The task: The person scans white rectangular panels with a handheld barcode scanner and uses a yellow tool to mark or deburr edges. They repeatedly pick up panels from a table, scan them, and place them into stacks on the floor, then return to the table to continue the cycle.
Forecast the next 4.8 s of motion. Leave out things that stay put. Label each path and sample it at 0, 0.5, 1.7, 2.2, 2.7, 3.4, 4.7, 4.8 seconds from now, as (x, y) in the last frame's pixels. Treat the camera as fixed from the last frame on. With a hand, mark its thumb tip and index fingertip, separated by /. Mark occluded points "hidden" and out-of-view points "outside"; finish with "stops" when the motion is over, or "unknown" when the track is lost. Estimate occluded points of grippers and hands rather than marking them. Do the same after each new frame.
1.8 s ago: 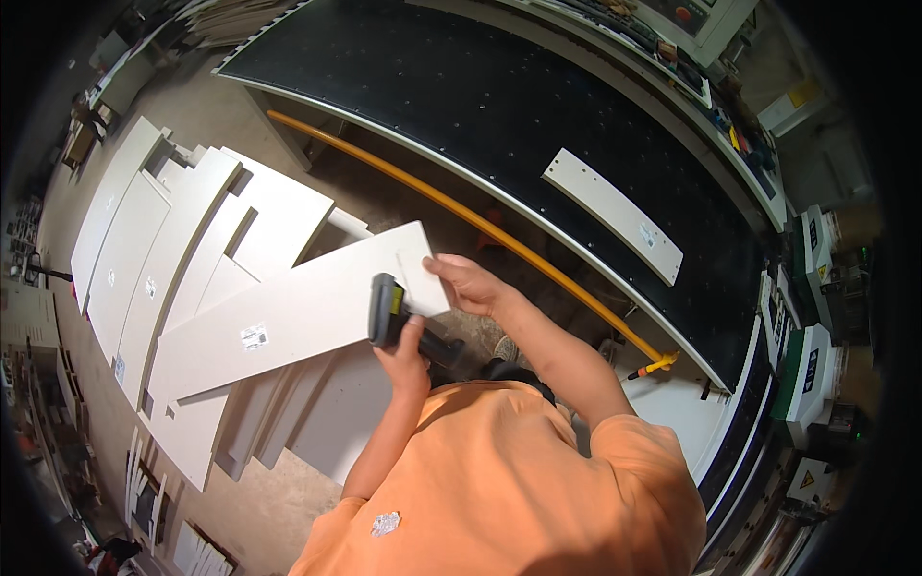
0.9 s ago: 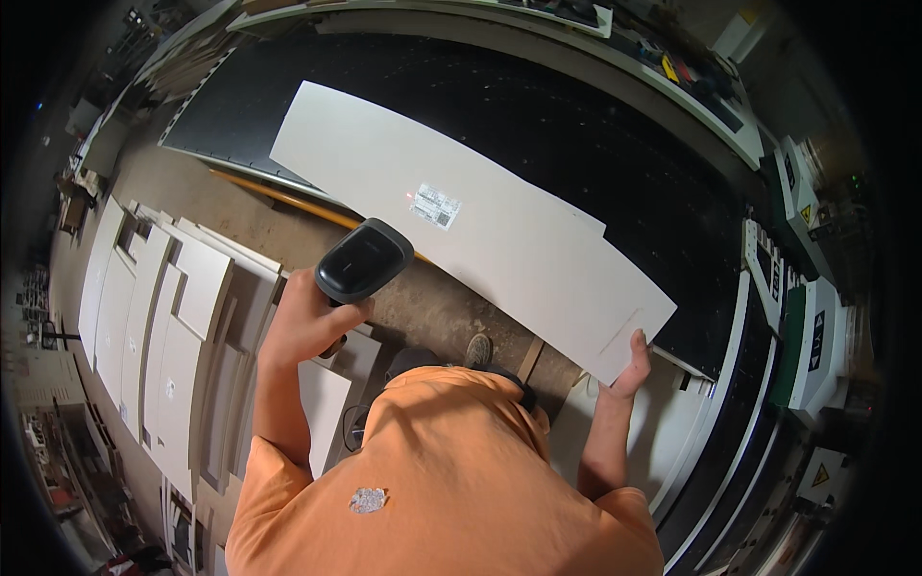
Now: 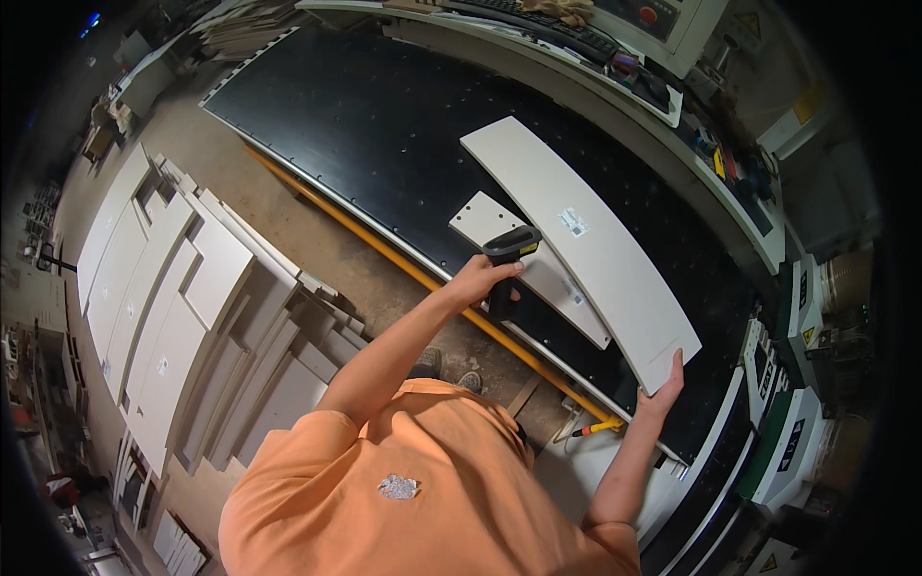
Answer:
black handheld barcode scanner: (509, 249) (450, 220) (557, 204) (558, 206) (560, 208) (554, 202) (542, 211) (541, 209)
left hand: (518, 263)/(518, 269) (458, 230)/(457, 244) (563, 219)/(553, 227) (565, 222)/(554, 226) (563, 224)/(551, 226) (559, 219)/(547, 220) (546, 228)/(542, 232) (544, 227)/(541, 231)
right hand: (679, 350)/(667, 337) (683, 332)/(692, 325) (665, 439)/(672, 437) unknown

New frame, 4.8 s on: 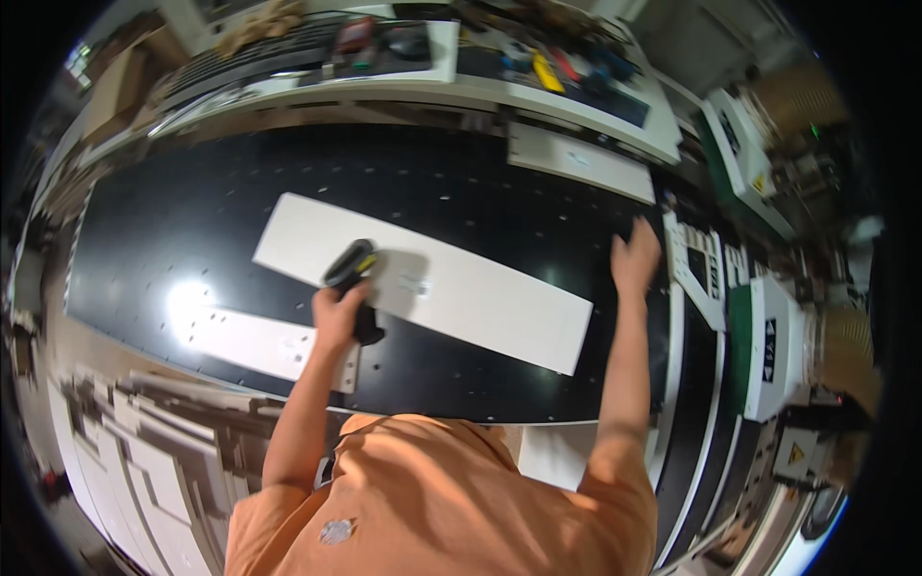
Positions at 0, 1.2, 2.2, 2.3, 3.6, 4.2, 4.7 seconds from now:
black handheld barcode scanner: (353, 268) (296, 321) (229, 339) (229, 337) (257, 375) (282, 537) outside
long white panel with barcode label: (425, 284) (425, 284) (501, 177) (509, 176) (586, 159) (621, 169) (621, 169)
narrow white panel with drilled holes: (264, 344) (264, 344) (264, 344) (264, 344) (264, 344) (253, 339) outside
short white panel with corner holes: (581, 161) (486, 224) (280, 334) (279, 333) (299, 369) (290, 528) outside
left hand: (365, 288)/(367, 288) (319, 331)/(320, 310) (239, 346)/(249, 341) (237, 347)/(247, 340) (268, 379)/(274, 372) (301, 541)/(293, 530) outside
right hand: (625, 255)/(646, 242) (523, 290)/(548, 231) (474, 215)/(485, 191) (478, 207)/(495, 185) (589, 180)/(615, 177) (288, 352)/(284, 280) (326, 559)/(282, 528)

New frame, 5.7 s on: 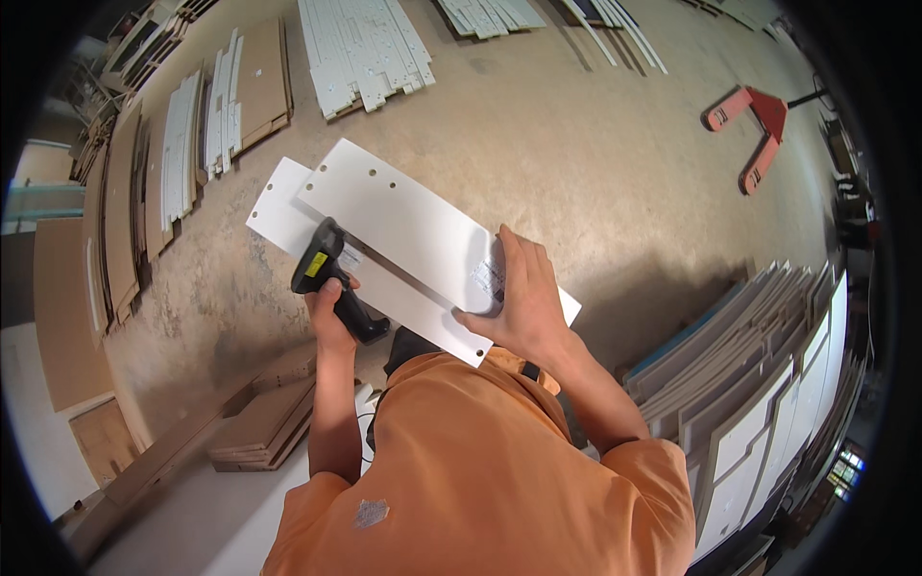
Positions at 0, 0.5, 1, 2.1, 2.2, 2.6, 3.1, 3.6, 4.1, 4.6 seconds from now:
black handheld barcode scanner: (320, 261) (300, 81) (250, 117) (300, 11) (307, 0) outside outside (460, 16) outside (553, 35)
narrow white panel with drilled holes: (425, 235) (413, 80) (393, 74) hidden hidden hidden hidden hidden hidden hidden
short white panel with corner holes: (367, 274) (316, 76) (274, 83) outside outside outside outside (523, 14) stops
left hand: (334, 282)/(335, 262) (310, 84)/(314, 88) (257, 112)/(259, 120) (300, 7)/(307, 16) outside/(314, 6) outside outside/(474, 2) (468, 11)/(464, 21) outside/(483, 7) (536, 34)/(548, 43)
right hand: (472, 313)/(504, 228) (443, 100)/(456, 109) (401, 80)/(422, 86) outside/(366, 11) outside outside (545, 14)/(547, 18) (543, 41)/(545, 37) (515, 70)/(514, 74) (490, 172)/(488, 182)

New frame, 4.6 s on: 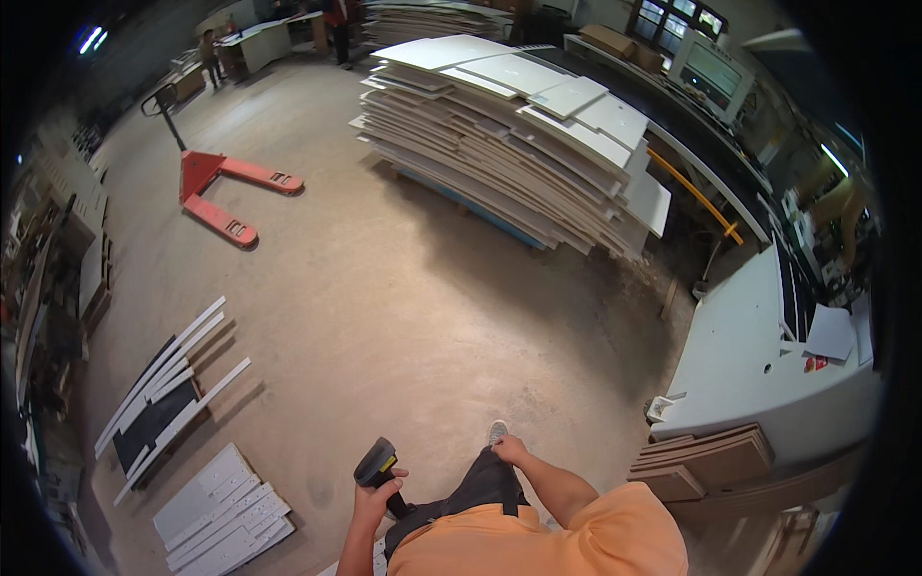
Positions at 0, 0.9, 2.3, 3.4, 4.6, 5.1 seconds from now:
black handheld barcode scanner: (377, 464) (531, 110) (692, 170) (661, 401) outside (647, 569)
long white panel with colorful sticker: hidden (580, 94) (702, 163) (666, 376) outside outside
left hand: (397, 482)/(392, 465) (541, 114)/(538, 123) (699, 179)/(694, 174) (666, 393)/(662, 391) outside (644, 566)/(655, 560)
right hand: (490, 451)/(495, 447) (629, 377)/(626, 378) (720, 202)/(715, 200) (689, 317)/(676, 323) outside outside

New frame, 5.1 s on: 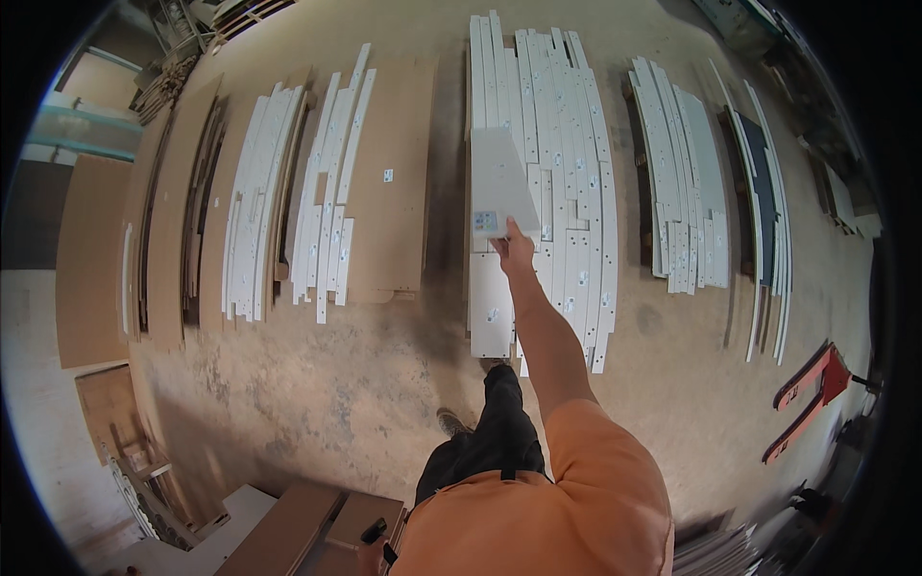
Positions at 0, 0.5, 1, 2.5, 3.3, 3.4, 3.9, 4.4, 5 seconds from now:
black handheld barcode scanner: (375, 533) (336, 467) (417, 420) outside outside outside outside outside outside
long white panel with colorful sticker: (501, 180) (494, 122) (494, 122) hidden hidden hidden hidden hidden hidden
left hand: (385, 537)/(381, 546) (346, 472)/(341, 481) (417, 436)/(405, 427) outside outside outside outside outside outside
right hand: (506, 218)/(507, 217) (480, 341)/(484, 332) (515, 542)/(514, 538) outside outside outside outside stops

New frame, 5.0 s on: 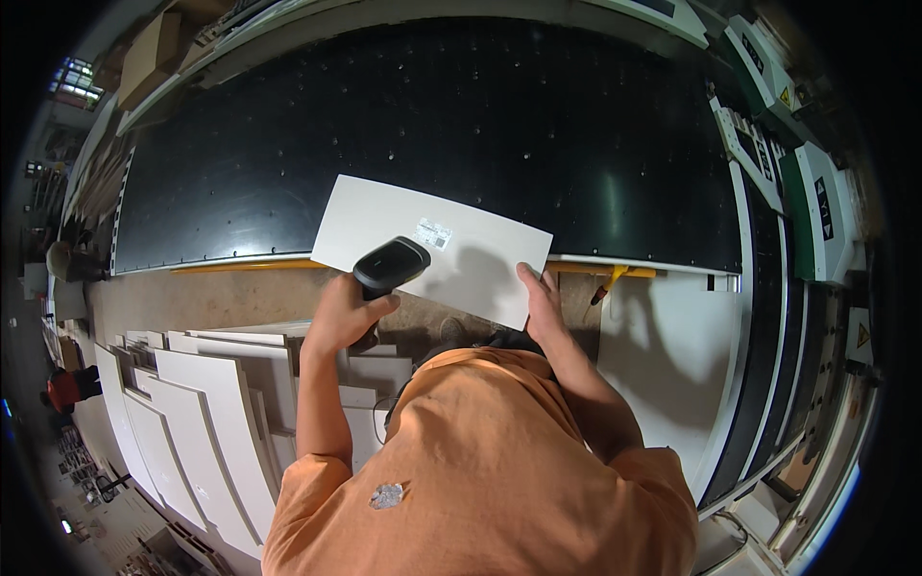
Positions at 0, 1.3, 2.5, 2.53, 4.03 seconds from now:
black handheld barcode scanner: (392, 268) (298, 235) (281, 245) (278, 245) (279, 252)
short wide white panel with barcode label: (432, 248) (274, 220) stops
yellow air blow gun: (612, 279) (608, 321) (580, 294) (599, 294) (682, 317)
left hand: (391, 304)/(378, 293) (311, 232)/(317, 234) (294, 239)/(307, 240) (292, 239)/(304, 241) (291, 249)/(296, 249)
right hand: (523, 263)/(518, 263) (639, 316)/(614, 318) (585, 308)/(565, 321) (596, 306)/(576, 318) (683, 311)/(675, 304)

